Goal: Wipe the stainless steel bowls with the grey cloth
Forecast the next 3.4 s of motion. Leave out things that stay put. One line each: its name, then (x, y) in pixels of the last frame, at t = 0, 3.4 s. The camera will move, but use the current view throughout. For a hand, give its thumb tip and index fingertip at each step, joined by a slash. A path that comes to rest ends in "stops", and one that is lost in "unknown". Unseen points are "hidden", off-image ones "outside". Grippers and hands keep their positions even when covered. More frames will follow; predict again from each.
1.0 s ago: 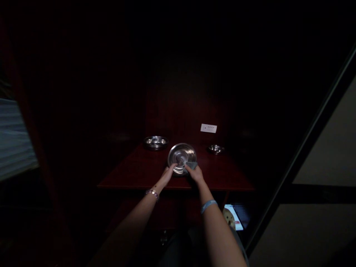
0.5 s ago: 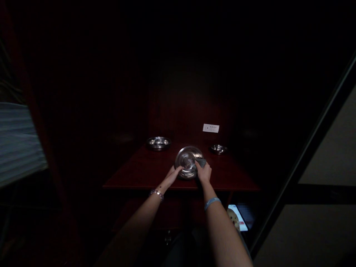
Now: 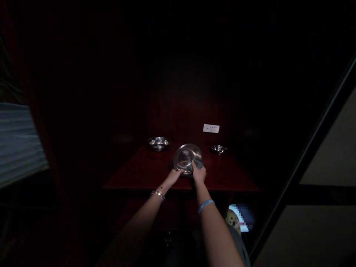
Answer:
grey cloth: (196, 165) (209, 149)
left hand: (186, 170)/(187, 163) (171, 160)/(176, 161)
right hand: (193, 162)/(195, 164) (213, 151)/(212, 149)

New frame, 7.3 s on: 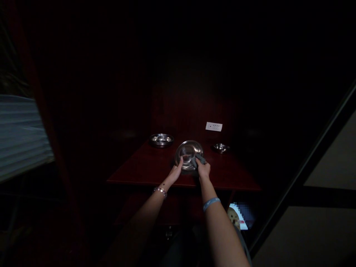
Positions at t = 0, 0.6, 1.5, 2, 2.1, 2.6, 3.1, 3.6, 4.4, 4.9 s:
stainless steel bowl: (189, 156) (190, 153) (191, 158) (193, 155) (191, 154) (192, 156) (192, 159) (190, 157) (190, 160) (194, 167)
left hand: (183, 158)/(186, 157) (192, 167)/(190, 158) (186, 163)/(185, 159) (193, 168)/(189, 157) (194, 169)/(193, 161) (188, 165)/(187, 157) (187, 162)/(187, 158) (193, 168)/(192, 159) (184, 160)/(186, 160) (185, 164)/(187, 164)
right hand: (196, 160)/(198, 160) (196, 160)/(196, 162) (198, 162)/(201, 162) (197, 161)/(199, 162) (196, 161)/(197, 161) (195, 163)/(197, 163) (200, 163)/(203, 164) (198, 163)/(200, 163) (199, 163)/(202, 165) (204, 162)/(207, 160)

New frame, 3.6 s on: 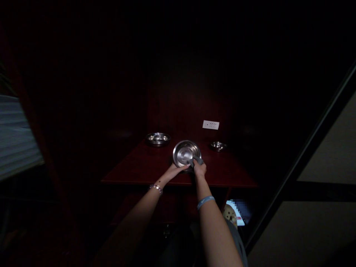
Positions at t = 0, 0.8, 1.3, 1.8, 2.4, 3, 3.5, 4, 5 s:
stainless steel bowl: (186, 155) (187, 158) (190, 165) (191, 159) (186, 159) (187, 165) (188, 166) (187, 165) (180, 155)
grey cloth: (196, 162) (198, 161) (202, 159) (204, 159) (198, 161) (198, 160) (199, 160) (199, 158) (199, 155)
left hand: (189, 166)/(189, 157) (180, 159)/(182, 158) (182, 163)/(184, 163) (183, 159)/(185, 157) (179, 160)/(178, 154) (178, 163)/(180, 162) (179, 164)/(181, 163) (177, 162)/(179, 162) (173, 156)/(171, 151)
right hand: (194, 161)/(197, 161) (196, 162)/(198, 163) (200, 161)/(204, 158) (202, 159)/(205, 159) (196, 163)/(198, 162) (197, 162)/(201, 159) (198, 162)/(201, 158) (198, 158)/(200, 155) (201, 154)/(200, 158)

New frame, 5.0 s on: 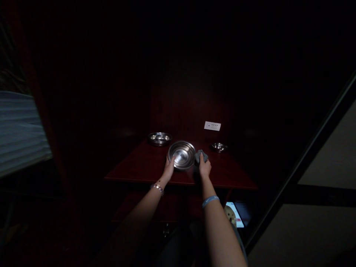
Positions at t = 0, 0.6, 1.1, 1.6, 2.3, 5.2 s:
stainless steel bowl: (181, 155) (182, 154) (189, 154) (192, 154) (183, 153) (179, 162)
grey cloth: (201, 156) (199, 158) (198, 160) (201, 161) (205, 155) (189, 159)
left hand: (174, 156)/(173, 151) (175, 154)/(175, 152) (178, 156)/(175, 151) (190, 172)/(195, 166) (181, 157)/(185, 157) (170, 159)/(172, 156)

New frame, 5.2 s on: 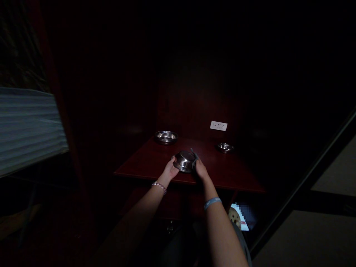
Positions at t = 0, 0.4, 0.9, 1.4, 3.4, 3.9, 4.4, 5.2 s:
stainless steel bowl: (184, 161) (184, 161) (181, 158) (187, 158) (178, 156) (185, 156) (191, 161) (183, 159)
grey cloth: (195, 158) (195, 158) (188, 156) (180, 152) (187, 155) (175, 155) (182, 153) (196, 155)
left hand: (176, 157)/(178, 155) (175, 157)/(178, 154) (173, 156)/(176, 152) (176, 156)/(180, 154) (166, 157)/(172, 151) (172, 159)/(174, 151) (178, 158)/(183, 156) (170, 154)/(177, 150)
right hand: (197, 158)/(194, 155) (194, 161)/(196, 160) (183, 162)/(186, 153) (175, 163)/(172, 154) (183, 163)/(186, 154) (172, 168)/(169, 158) (177, 160)/(175, 153) (196, 156)/(195, 152)

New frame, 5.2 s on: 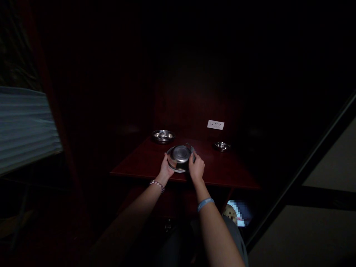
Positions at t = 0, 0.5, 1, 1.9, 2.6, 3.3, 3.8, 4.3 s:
grey cloth: (194, 154) (178, 152) (180, 149) (205, 153) (193, 152) (178, 151) (172, 158) (173, 159)
right hand: (193, 155)/(193, 152) (174, 162)/(173, 153) (178, 160)/(174, 152) (207, 153)/(204, 150) unknown

